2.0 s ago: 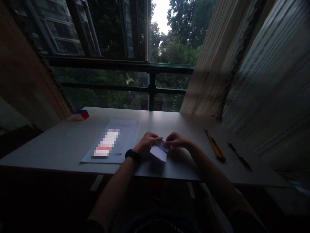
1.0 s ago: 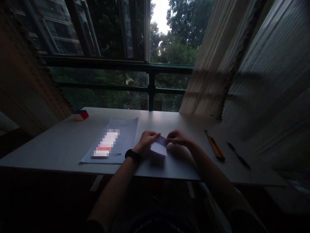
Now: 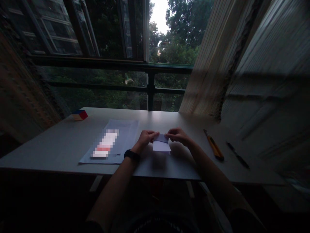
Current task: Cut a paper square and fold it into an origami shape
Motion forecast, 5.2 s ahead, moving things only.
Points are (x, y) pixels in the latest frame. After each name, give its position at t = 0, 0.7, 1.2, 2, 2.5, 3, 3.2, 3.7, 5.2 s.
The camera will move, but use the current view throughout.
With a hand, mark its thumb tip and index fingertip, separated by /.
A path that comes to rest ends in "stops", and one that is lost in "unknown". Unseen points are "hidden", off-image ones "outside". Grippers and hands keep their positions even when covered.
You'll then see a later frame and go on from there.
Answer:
small folded white paper: (161, 143) (161, 143) (160, 144) (165, 142) (166, 147) (169, 146) (169, 147) (174, 143) (160, 137)
left hand: (160, 133)/(159, 137) (160, 134)/(160, 136) (160, 133)/(159, 136) (162, 138)/(160, 138) (162, 138)/(161, 141) (163, 138)/(162, 141) (163, 138)/(162, 141) (163, 136)/(163, 139) (158, 132)/(156, 131)
right hand: (165, 136)/(167, 138) (163, 134)/(164, 136) (164, 134)/(166, 137) (166, 132)/(166, 133) (163, 136)/(164, 138) (166, 135)/(168, 137) (167, 135)/(169, 137) (172, 131)/(173, 134) (167, 145)/(159, 135)

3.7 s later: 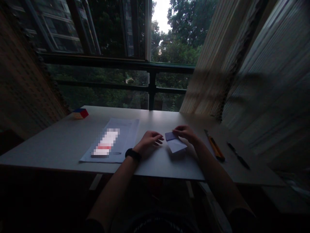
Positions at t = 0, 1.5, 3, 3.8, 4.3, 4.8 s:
small folded white paper: (175, 142) (160, 137) (162, 137) (161, 132) stops
left hand: (164, 136)/(163, 138) (159, 131)/(157, 130) (161, 135)/(161, 132) (162, 137)/(163, 131) (160, 133)/(160, 133) (163, 135)/(162, 133)
right hand: (172, 131)/(174, 134) (167, 144)/(160, 134) (167, 150)/(159, 142) (164, 138)/(161, 141) (165, 133)/(161, 137) (163, 133)/(163, 135)

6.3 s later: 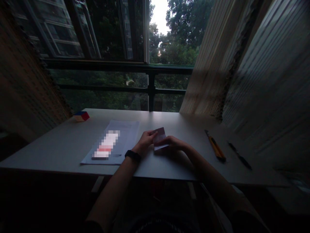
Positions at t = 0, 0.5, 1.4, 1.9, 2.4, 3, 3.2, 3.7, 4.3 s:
left hand: (160, 133)/(161, 133) (159, 132)/(159, 132) (159, 134)/(159, 134) (160, 134)/(160, 134) (163, 139)/(161, 138) (162, 139)/(162, 139) (162, 138)/(162, 139) stops
right hand: (163, 151)/(156, 146) (163, 144)/(159, 145) (164, 142)/(161, 142) (163, 135)/(163, 139) (164, 131)/(165, 136) (164, 131)/(167, 132) (163, 132)/(166, 133) (162, 136)/(161, 135) (162, 136)/(160, 132)

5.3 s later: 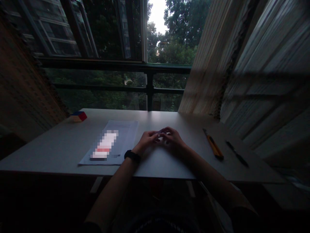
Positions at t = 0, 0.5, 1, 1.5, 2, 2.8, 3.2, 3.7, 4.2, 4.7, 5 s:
left hand: (160, 135)/(161, 133) (158, 131)/(160, 133) (159, 132)/(157, 130) (159, 131)/(157, 132) (156, 128)/(157, 126) (156, 132)/(158, 131) (156, 129)/(160, 132) (157, 129)/(161, 132) (158, 132)/(162, 134) (159, 134)/(165, 139) (159, 133)/(163, 136)
right hand: (161, 135)/(162, 132) (161, 134)/(159, 133) (161, 134)/(159, 131) (161, 136)/(159, 132) (162, 136)/(160, 130) (161, 135)/(159, 129) (161, 135)/(159, 128) (160, 137)/(158, 129) (159, 139)/(156, 129) (163, 140)/(159, 133) (163, 137)/(160, 132)

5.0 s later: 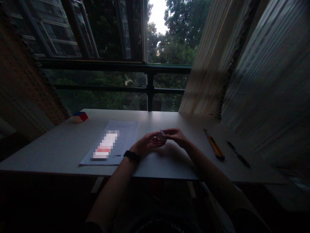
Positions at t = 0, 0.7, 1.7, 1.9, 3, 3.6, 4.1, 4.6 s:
left hand: (159, 133)/(163, 136) (160, 135)/(162, 136) (158, 135)/(162, 134) (158, 133)/(162, 133) (154, 129)/(157, 131) (153, 127)/(158, 131) (154, 129)/(158, 131) (155, 128)/(158, 132)

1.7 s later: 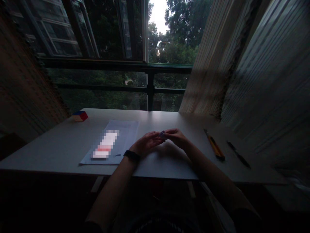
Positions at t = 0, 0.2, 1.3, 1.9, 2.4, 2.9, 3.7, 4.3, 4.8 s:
left hand: (158, 135)/(162, 133) (158, 133)/(162, 133) (155, 128)/(157, 131) (153, 126)/(158, 131) (154, 128)/(158, 131) (155, 128)/(158, 131) (155, 127)/(158, 131) (156, 128)/(158, 130) (158, 130)/(159, 129)
right hand: (165, 135)/(162, 135) (164, 134)/(161, 133) (161, 135)/(157, 132) (161, 136)/(156, 131) (160, 137)/(156, 134) (161, 137)/(158, 136) (161, 137)/(157, 135) (161, 135)/(159, 134) (161, 135)/(159, 134)

